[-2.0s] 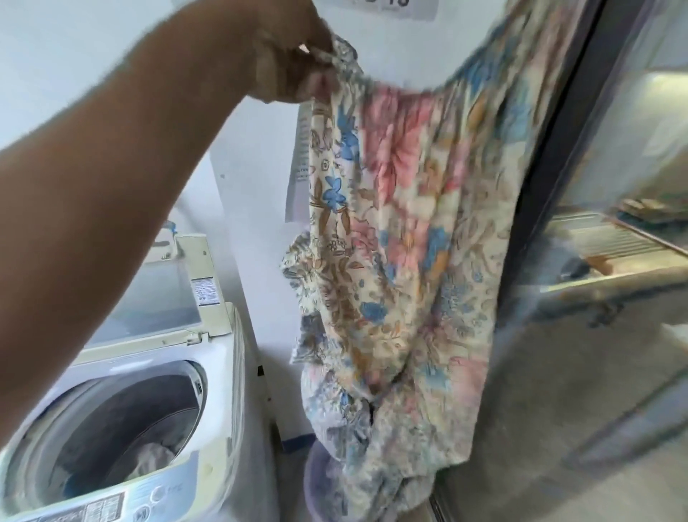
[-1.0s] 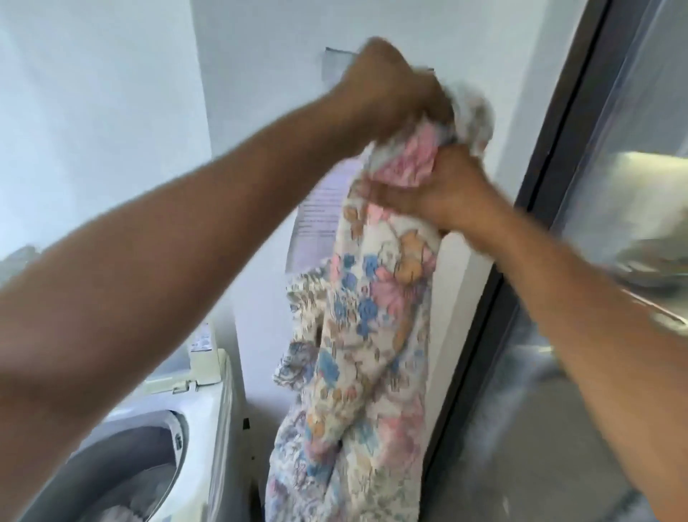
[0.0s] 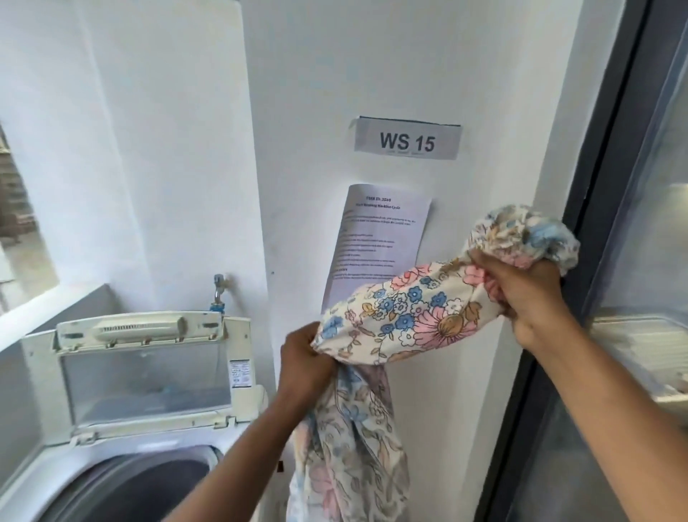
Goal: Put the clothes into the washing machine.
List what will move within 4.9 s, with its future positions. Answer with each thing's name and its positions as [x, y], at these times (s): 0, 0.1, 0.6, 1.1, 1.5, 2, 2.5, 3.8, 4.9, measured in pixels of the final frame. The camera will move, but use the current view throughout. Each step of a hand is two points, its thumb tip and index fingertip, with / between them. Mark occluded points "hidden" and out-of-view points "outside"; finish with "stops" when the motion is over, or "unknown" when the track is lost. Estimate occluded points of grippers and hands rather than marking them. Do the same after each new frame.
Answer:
floral bedsheet: [376, 344] [373, 350] [321, 414] [288, 390] [289, 333] [262, 407] [287, 407] [322, 392] hidden
left hand: [340, 352]/[345, 345] [334, 336]/[339, 331] [310, 287]/[320, 283] [307, 356]/[270, 275] [268, 394]/[265, 385] [262, 300]/[254, 274] [340, 303]/[347, 259] [286, 354]/[292, 331] unknown
right hand: [468, 253]/[485, 251] [463, 283]/[476, 290] [308, 390]/[353, 310] [296, 324]/[316, 301] [279, 284]/[302, 265] [322, 374]/[383, 391] [302, 356]/[345, 324] [375, 389]/[451, 366] unknown

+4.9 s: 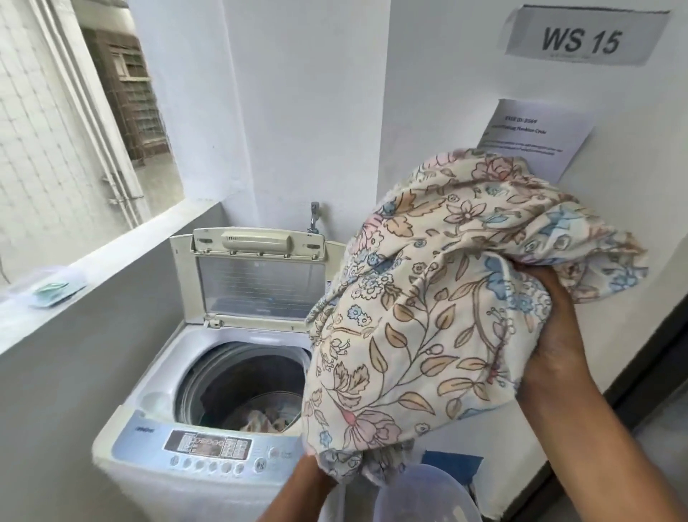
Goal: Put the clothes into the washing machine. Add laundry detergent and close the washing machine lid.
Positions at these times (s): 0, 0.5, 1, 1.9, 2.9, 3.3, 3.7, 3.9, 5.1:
floral bedsheet: hidden hidden [267, 364] [247, 389] [264, 447] [261, 428] [246, 394] [245, 406] [245, 406]

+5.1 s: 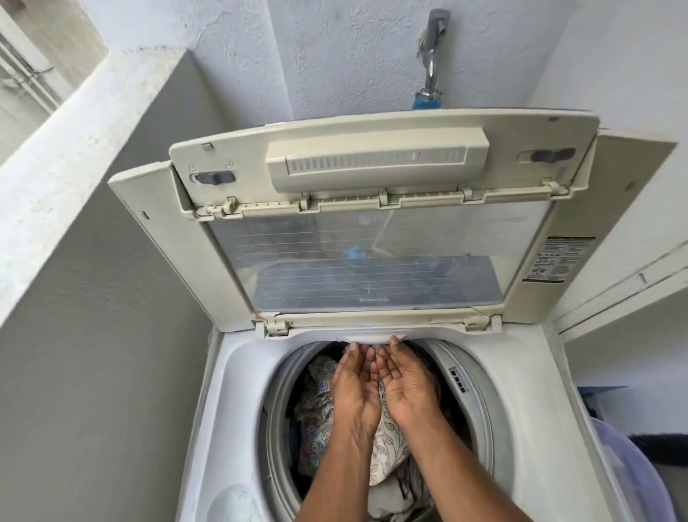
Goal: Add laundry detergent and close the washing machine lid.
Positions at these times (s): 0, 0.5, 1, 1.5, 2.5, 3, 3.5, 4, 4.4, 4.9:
white detergent drawer: [376, 337] [376, 335] [376, 344] [378, 349] [372, 350] stops
left hand: [361, 345]/[362, 344] [368, 345]/[367, 345] [367, 358]/[366, 360] [370, 370]/[369, 370] [124, 460]/[65, 451] unknown
right hand: [387, 346]/[386, 343] [384, 346]/[387, 344] [384, 361]/[388, 359] [388, 371]/[391, 366] [221, 375]/[232, 357] outside outside outside outside outside

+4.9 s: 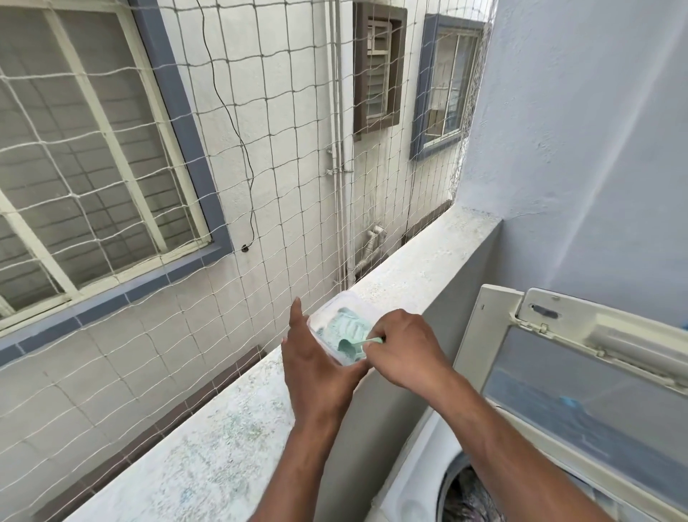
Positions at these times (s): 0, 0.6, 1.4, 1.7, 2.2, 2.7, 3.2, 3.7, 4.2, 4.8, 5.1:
green plastic scoop: [356, 347] [361, 337] [441, 329] [513, 369] [606, 471] [596, 495] [582, 493] [585, 494] [595, 469] [498, 359] [415, 328]
left hand: [380, 354]/[296, 298] [382, 363]/[297, 303] [443, 353]/[389, 298] [510, 390]/[458, 333] [560, 471]/[518, 430] [549, 488]/[520, 478] [549, 489]/[531, 483] [543, 487]/[531, 482] [527, 452]/[506, 434] [481, 353]/[458, 332] [402, 348]/[357, 295]
right hand: [377, 350]/[379, 353] [380, 337]/[387, 338] [468, 338]/[471, 336] [544, 385]/[554, 387] [640, 498]/[641, 502] [623, 512]/[624, 510] outside/[598, 514] outside/[596, 520] [611, 499]/[621, 498] [521, 385]/[528, 385] [437, 346]/[441, 348]

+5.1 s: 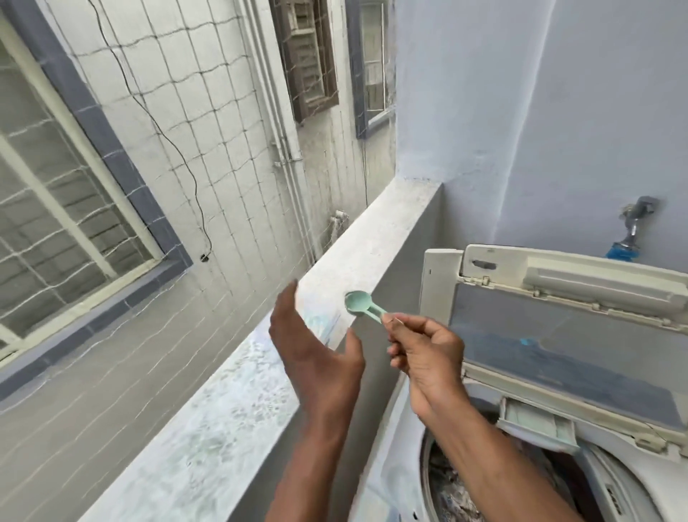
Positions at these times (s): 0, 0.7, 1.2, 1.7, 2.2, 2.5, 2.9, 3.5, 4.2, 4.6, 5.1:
white detergent drawer: [537, 425] [537, 425] [537, 425] [537, 425] [537, 425] [541, 423] [540, 423] [538, 419] [539, 413] stops
green plastic scoop: [364, 306] [311, 324] stops
left hand: [350, 328]/[294, 285] [328, 347]/[243, 305] [333, 338]/[254, 294] [455, 352]/[419, 290] [516, 415]/[497, 369] [517, 433]/[504, 400] [518, 427]/[511, 412] [512, 418]/[505, 409] [516, 410]/[507, 400] [511, 405]/[505, 400] [518, 417]/[511, 403]
right hand: [384, 319]/[390, 320] [326, 326]/[337, 327] [348, 309]/[356, 322] [473, 325]/[491, 313] [563, 419]/[585, 406] [558, 445]/[578, 429] [556, 454]/[572, 443] [561, 447]/[569, 438] [564, 434]/[572, 431] [565, 435]/[568, 432] [562, 426]/[570, 429]

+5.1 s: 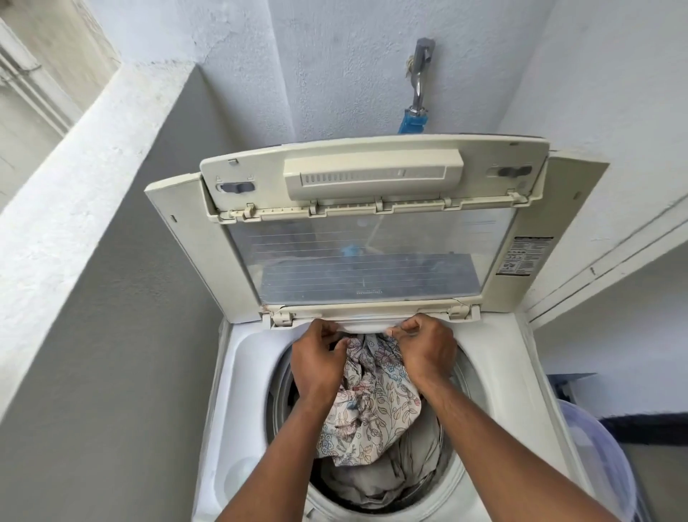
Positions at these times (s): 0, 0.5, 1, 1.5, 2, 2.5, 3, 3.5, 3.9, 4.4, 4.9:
washing machine lid: [371, 235] [371, 235] [373, 249] [372, 251] [382, 279] [388, 338] [388, 412] [389, 446] [385, 441] stops
left hand: [351, 343]/[340, 332] [341, 330]/[325, 303] [316, 219]/[295, 147] [350, 202]/[299, 130] [342, 271]/[296, 209] [343, 394]/[313, 343] outside/[324, 485] outside outside outside outside/[343, 518]
right hand: [391, 330]/[398, 331] [394, 317]/[410, 304] [438, 199]/[452, 156] [411, 197]/[449, 127] [432, 271]/[456, 203] [446, 392]/[451, 323] [458, 513]/[460, 484] outside outside outside outside

